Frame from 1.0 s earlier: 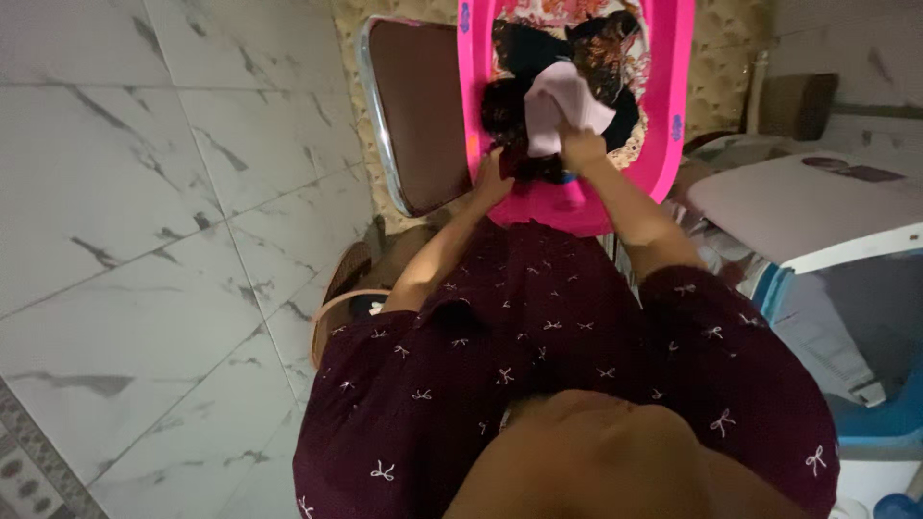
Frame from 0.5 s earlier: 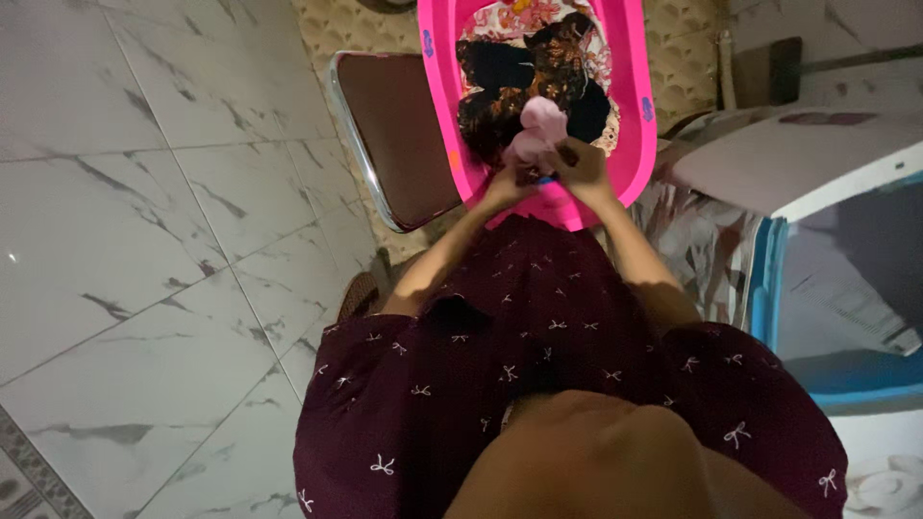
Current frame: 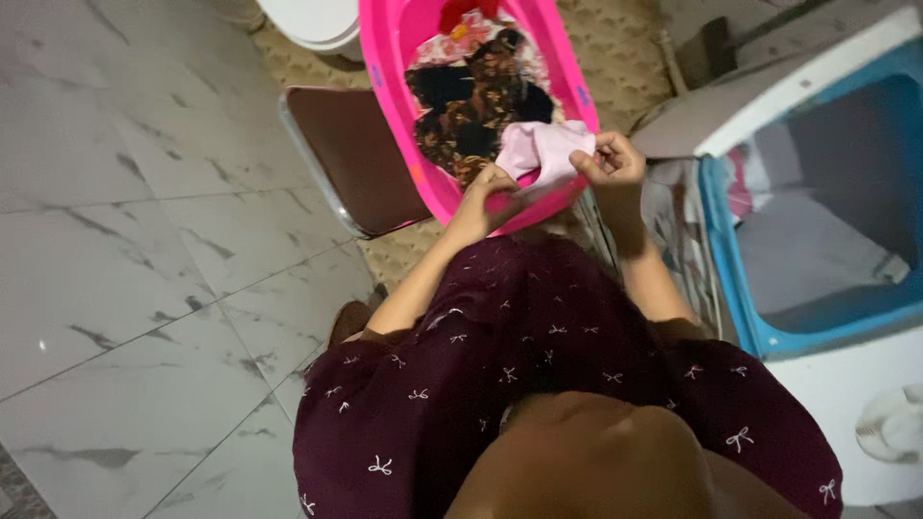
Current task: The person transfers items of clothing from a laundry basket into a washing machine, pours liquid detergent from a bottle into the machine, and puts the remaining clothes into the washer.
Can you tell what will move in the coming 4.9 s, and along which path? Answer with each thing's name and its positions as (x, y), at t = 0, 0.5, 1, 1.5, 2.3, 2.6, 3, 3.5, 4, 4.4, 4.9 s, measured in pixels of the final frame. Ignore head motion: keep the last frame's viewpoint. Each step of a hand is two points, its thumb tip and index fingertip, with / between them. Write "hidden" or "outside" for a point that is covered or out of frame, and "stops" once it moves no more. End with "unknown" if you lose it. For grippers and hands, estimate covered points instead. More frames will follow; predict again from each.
pale pink underwear: (545, 151) (682, 214) (807, 305) (832, 362) (902, 242) stops
black and brown patterned garment: (477, 108) (477, 108) (477, 108) (477, 108) (477, 108) (477, 108) (477, 108) (477, 108) (477, 108) (599, 114) (589, 138)
left hand: (523, 207)/(518, 191) (631, 249)/(618, 234) (735, 304)/(710, 291) (796, 305)/(809, 293) (729, 271)/(779, 240) (728, 269)/(778, 237) (693, 264)/(719, 227) (598, 245)/(585, 210) (532, 201)/(517, 173) (539, 191)/(532, 163) (542, 186)/(522, 160)
right hand: (571, 155)/(583, 152) (675, 246)/(761, 187) (804, 353)/(899, 316) (912, 396)/outside (804, 327)/(826, 315) (816, 312)/(835, 297) (810, 277)/(816, 267) (660, 223)/(660, 207) (559, 169)/(559, 148) (558, 158)/(561, 133) (590, 161)/(598, 160)

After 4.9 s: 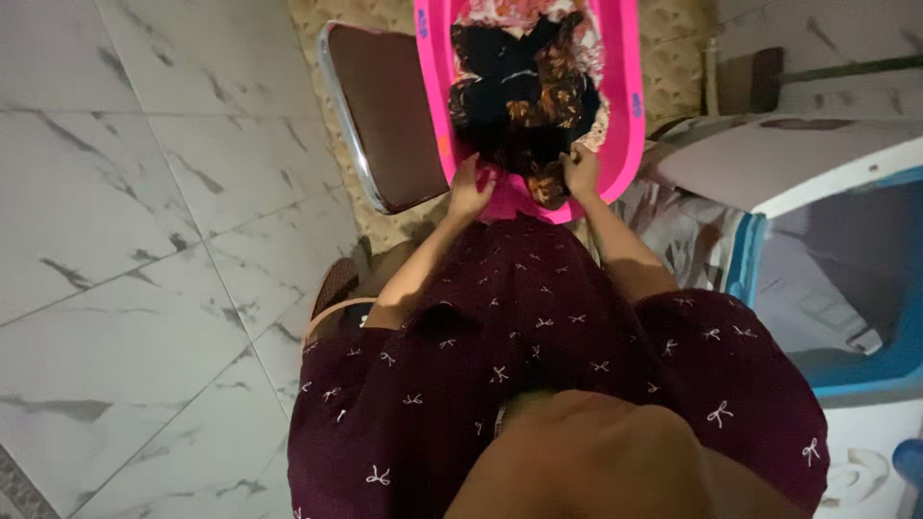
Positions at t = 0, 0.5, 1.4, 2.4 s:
black and brown patterned garment: (552, 118) (535, 147) (563, 211) outside
left hand: (500, 170)/(479, 139) (510, 178)/(487, 127) (553, 240)/(563, 235) (665, 198)/(673, 160)
right hand: (551, 144)/(560, 143) (565, 141)/(566, 129) (544, 207)/(573, 169) (880, 188)/outside

